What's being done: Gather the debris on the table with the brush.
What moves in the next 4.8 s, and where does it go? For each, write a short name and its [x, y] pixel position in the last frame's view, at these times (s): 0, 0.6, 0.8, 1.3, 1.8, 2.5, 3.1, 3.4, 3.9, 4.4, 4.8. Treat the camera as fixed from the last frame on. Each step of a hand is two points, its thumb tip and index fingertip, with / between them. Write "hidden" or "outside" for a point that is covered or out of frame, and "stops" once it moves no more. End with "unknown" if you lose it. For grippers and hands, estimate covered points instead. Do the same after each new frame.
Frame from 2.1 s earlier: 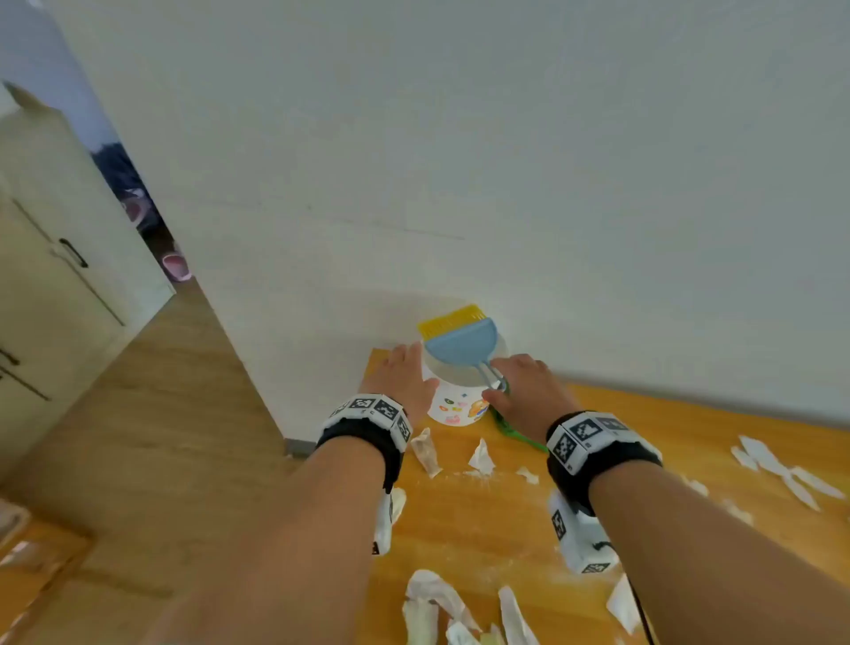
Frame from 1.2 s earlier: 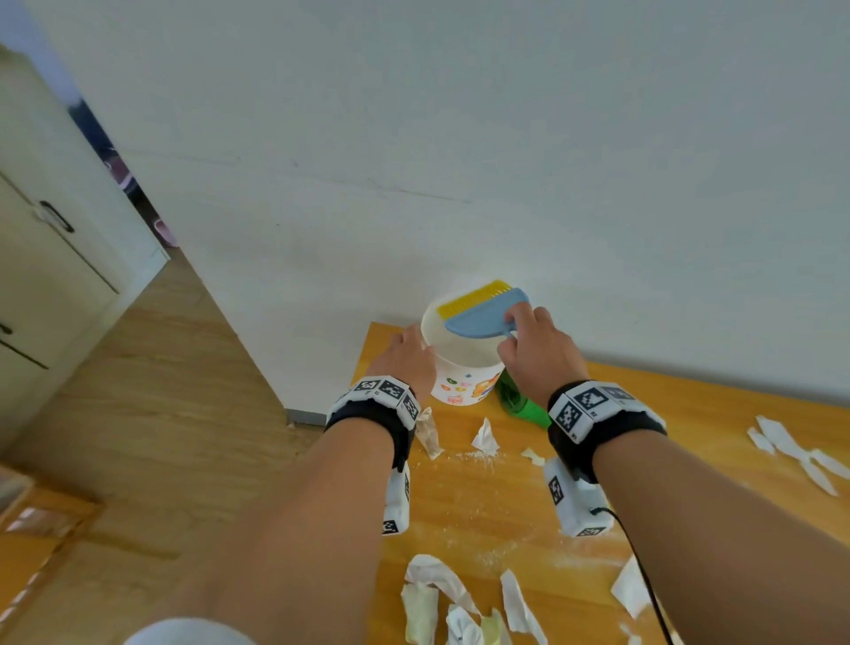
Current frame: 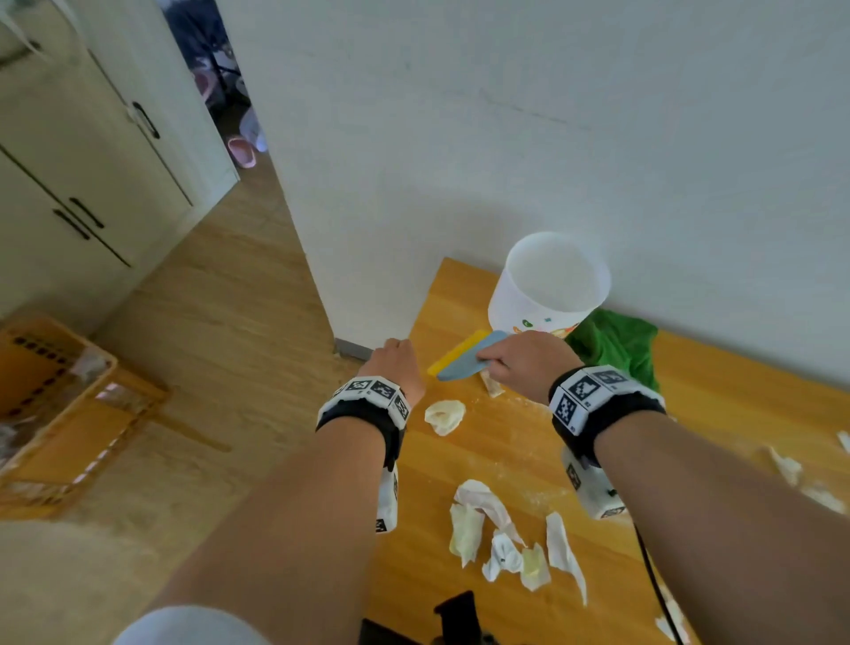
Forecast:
small blue brush with yellow bristles: [466, 355] [538, 416] [578, 445] [558, 405] [583, 415] [476, 420] [649, 481] [646, 470] [690, 499] [496, 475] [576, 482]
bunch of torn paper scraps: [505, 539] [505, 539] [505, 539] [505, 539] [505, 539] [505, 539] [505, 539] [505, 539] [505, 539] [505, 539] [528, 536]
left hand: [405, 372]/[406, 348] [452, 397]/[451, 379] [460, 401]/[458, 382] [428, 403]/[430, 380] [453, 402]/[457, 379] [388, 428]/[399, 401] [472, 473]/[478, 435] [476, 489]/[475, 446] [467, 497]/[465, 454] [411, 532]/[412, 479] [425, 539]/[425, 480]
right hand: [490, 357]/[484, 365] [558, 422]/[557, 421] [600, 436]/[623, 458] [580, 396]/[577, 405] [620, 401]/[613, 379] [494, 394]/[498, 383] [688, 468]/[712, 496] [693, 464]/[695, 487] [705, 475]/[727, 497] [523, 454]/[527, 473] [606, 464]/[608, 489]

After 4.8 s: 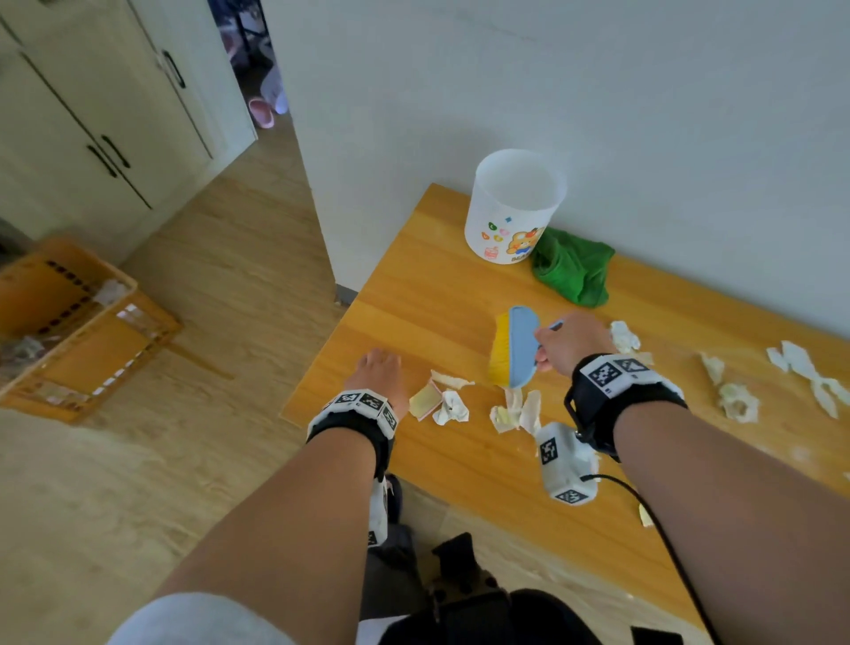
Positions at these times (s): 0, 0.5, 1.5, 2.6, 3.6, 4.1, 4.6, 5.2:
small blue brush with yellow bristles: [517, 347] [478, 351] [582, 386] [684, 335] [770, 388] [751, 378] [738, 377] outside
bunch of torn paper scraps: [478, 404] [471, 411] [617, 434] [625, 420] stops
left hand: [388, 392]/[394, 353] [391, 399]/[387, 364] [458, 407]/[461, 372] [520, 383]/[530, 353] [595, 352]/[592, 333] [600, 354]/[591, 327] [593, 358]/[591, 335] [654, 365]/[656, 342]
right hand: [543, 333]/[541, 350] [509, 337]/[508, 350] [623, 373]/[624, 387] [719, 336]/[704, 330] [778, 369]/[810, 394] [772, 360]/[802, 380] [763, 359]/[764, 385] outside

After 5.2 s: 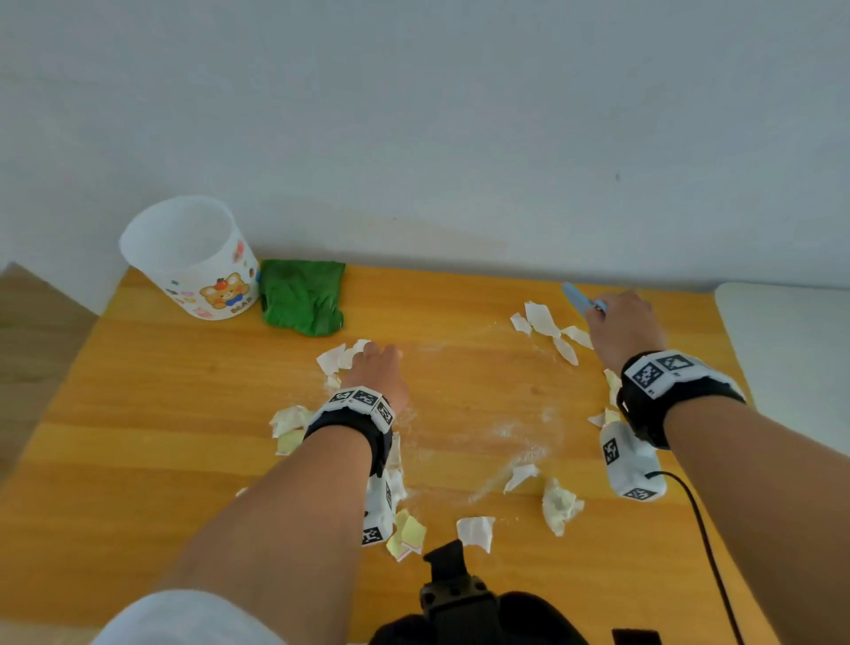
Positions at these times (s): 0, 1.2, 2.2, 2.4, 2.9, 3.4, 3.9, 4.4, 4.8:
small blue brush with yellow bristles: [580, 301] [541, 301] [460, 335] [455, 371] [398, 332] [357, 379] [504, 345] [457, 370] [393, 403]
bunch of torn paper scraps: [390, 459] [390, 459] [390, 459] [390, 459] [390, 459] [355, 454] [365, 457] [365, 457] [353, 460]
left hand: [388, 380]/[396, 350] [350, 386]/[359, 359] [336, 379]/[340, 360] [336, 380]/[339, 360] [291, 393]/[299, 382] [276, 396]/[288, 380] [317, 392]/[330, 383] [312, 396]/[323, 387] [290, 402]/[303, 384]
right hand: [593, 304]/[594, 320] [559, 298]/[564, 323] [469, 335]/[482, 356] [460, 352]/[479, 366] [409, 335]/[416, 354] [374, 367]/[367, 364] [518, 346]/[523, 378] [469, 374]/[476, 405] [405, 378]/[421, 407]

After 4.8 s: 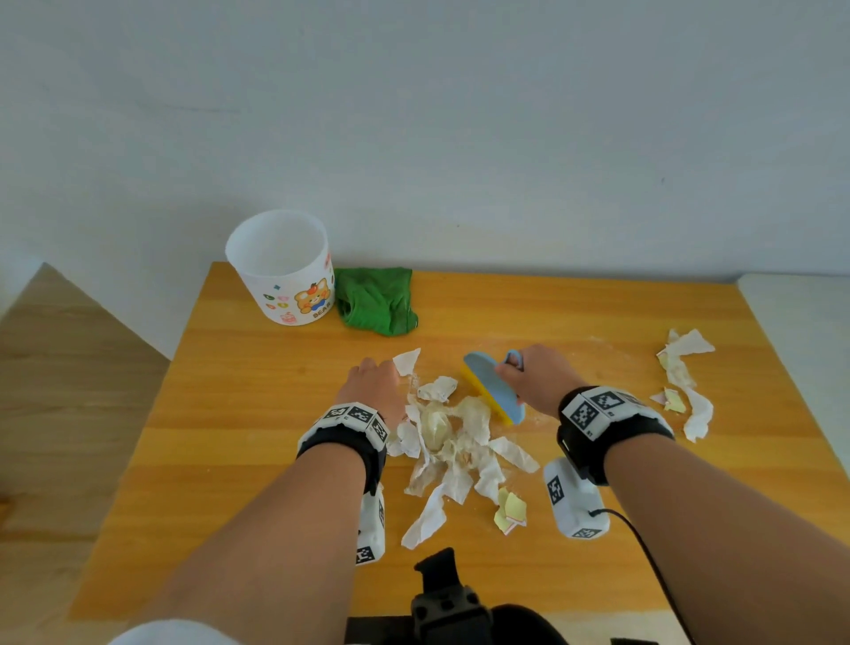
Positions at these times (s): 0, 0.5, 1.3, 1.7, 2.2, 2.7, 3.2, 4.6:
small blue brush with yellow bristles: [493, 386] [623, 443] [610, 432] [684, 448] [575, 449] [532, 423] [422, 347] [706, 404]
bunch of torn paper scraps: [454, 443] [478, 461] [478, 461] [478, 461] [478, 461] [470, 453] [437, 425] [437, 425]
long white paper strip: [699, 412] [699, 412] [699, 412] [699, 412] [699, 412] [699, 412] [699, 412] [653, 428]
crumpled paper wad: [653, 477] [653, 477] [653, 477] [653, 477] [545, 450] [516, 458] hidden hidden
left hand: [388, 393]/[394, 378] [448, 393]/[450, 380] [445, 393]/[451, 381] [457, 397]/[467, 388] [451, 396]/[457, 387] [415, 393]/[420, 380] [352, 390]/[360, 382] [535, 378]/[535, 369]
right hand: [500, 363]/[523, 386] [635, 404]/[627, 400] [635, 405]/[633, 431] [704, 447]/[694, 452] [597, 419]/[600, 455] [543, 396]/[550, 421] [445, 343]/[431, 339] [715, 379]/[732, 409]

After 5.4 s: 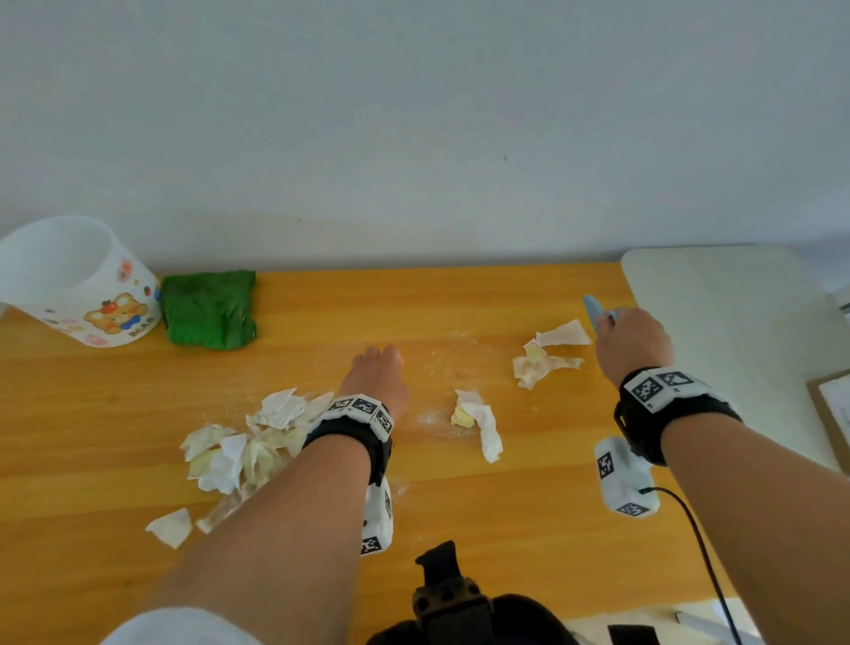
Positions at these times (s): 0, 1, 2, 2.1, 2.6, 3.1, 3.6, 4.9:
small blue brush with yellow bristles: [594, 313] [534, 337] [519, 377] [513, 390] [440, 400] [383, 382] [437, 419] [178, 429]
bunch of torn paper scraps: [252, 452] [252, 452] [252, 452] [252, 452] [252, 452] [252, 452] [252, 452] [268, 473]
left hand: [389, 375]/[399, 358] [382, 375]/[392, 362] [346, 382]/[357, 367] [341, 382]/[352, 367] [299, 398]/[311, 382] [253, 410]/[268, 391] [243, 405]/[259, 388] [71, 460]/[94, 436]
right hand: [610, 311]/[609, 335] [552, 327]/[543, 331] [526, 332]/[540, 359] [518, 355]/[528, 379] [460, 382]/[464, 400] [389, 384]/[394, 393] [443, 382]/[446, 414] [202, 400]/[198, 418]

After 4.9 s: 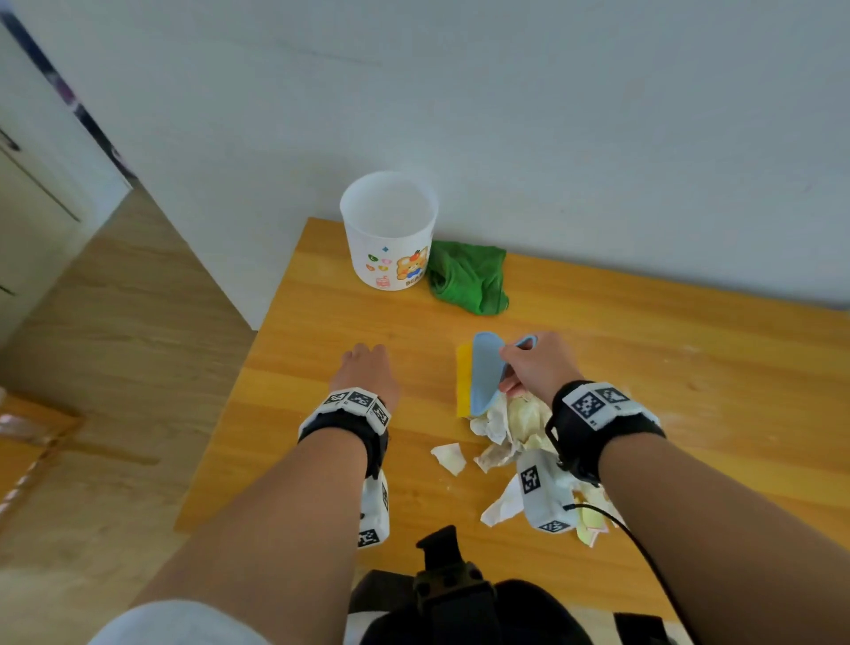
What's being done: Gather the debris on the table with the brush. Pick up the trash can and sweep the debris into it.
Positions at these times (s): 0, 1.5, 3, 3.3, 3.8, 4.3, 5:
small blue brush with yellow bristles: [482, 374] [507, 486] [513, 298] [485, 292] [483, 304] [484, 302] [571, 340]
white plastic bucket with cartoon print: [389, 231] [389, 231] [389, 231] [389, 231] [387, 230] [387, 243] [423, 301]
bunch of torn paper scraps: [521, 432] [565, 441] stops
left hand: [377, 378]/[383, 363] [399, 441]/[404, 423] [367, 276]/[368, 280] [352, 231]/[327, 239] [372, 242]/[360, 251] [367, 264]/[358, 250] [400, 332]/[376, 308]
right hand: [507, 353]/[504, 368] [522, 444]/[522, 444] [535, 273]/[539, 286] [501, 276]/[495, 287] [502, 289]/[490, 295] [501, 290]/[494, 294] [598, 336]/[581, 331]

